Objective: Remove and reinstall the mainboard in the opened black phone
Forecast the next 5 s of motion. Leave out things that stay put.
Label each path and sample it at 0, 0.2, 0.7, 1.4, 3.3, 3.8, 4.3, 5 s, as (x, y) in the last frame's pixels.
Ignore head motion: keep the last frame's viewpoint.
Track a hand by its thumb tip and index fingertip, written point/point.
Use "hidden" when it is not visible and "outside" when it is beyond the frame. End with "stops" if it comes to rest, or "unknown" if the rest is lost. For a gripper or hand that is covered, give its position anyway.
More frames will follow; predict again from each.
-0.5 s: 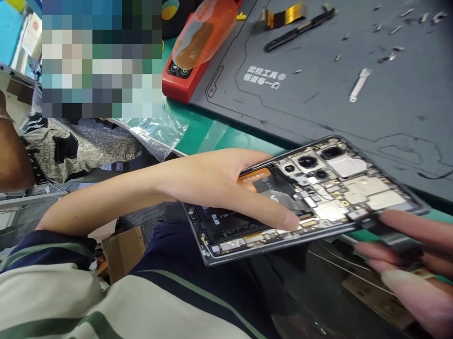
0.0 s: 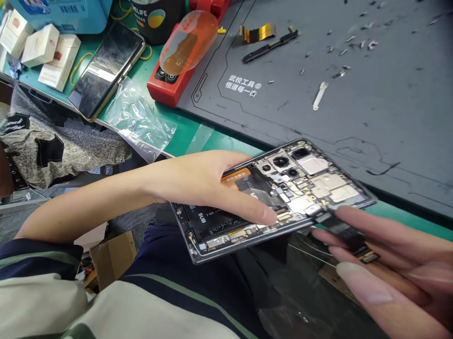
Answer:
opened black phone: (265, 199) (266, 199) (262, 200) (263, 200) (268, 180) (181, 144) (170, 142) hidden
black and orange flex cable: hidden hidden (344, 232) (348, 231) hidden hidden (378, 152) (390, 166)
left hand: (272, 232)/(268, 200) (267, 236)/(269, 202) (277, 234)/(284, 199) (306, 222)/(286, 198) (289, 194)/(276, 168) (180, 106)/(211, 129) (187, 103)/(211, 121) unknown

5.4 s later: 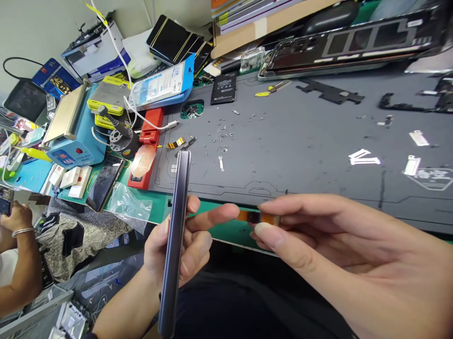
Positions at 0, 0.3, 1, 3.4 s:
opened black phone: (175, 243) (178, 246) (187, 250) (225, 230)
black and orange flex cable: (259, 218) (261, 218) (262, 221) (288, 240)
left hand: (165, 214)/(193, 210) (170, 214)/(196, 213) (177, 217)/(205, 216) (241, 251)/(227, 207)
right hand: (254, 230)/(268, 208) (254, 224)/(257, 209) (250, 229)/(260, 214) (273, 247)/(302, 242)

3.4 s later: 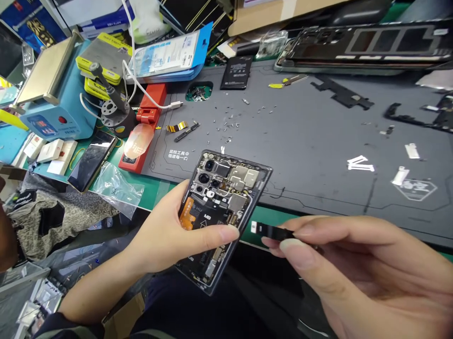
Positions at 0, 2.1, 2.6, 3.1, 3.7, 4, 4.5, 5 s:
opened black phone: (219, 220) (223, 213) stops
black and orange flex cable: (282, 234) hidden hidden (265, 215) (263, 212) stops
left hand: (233, 241)/(224, 197) (232, 228)/(227, 195) (234, 225)/(228, 195) (233, 230)/(228, 196) (229, 228)/(225, 193) (230, 232)/(226, 194) (229, 229)/(224, 197) (230, 228)/(222, 196)

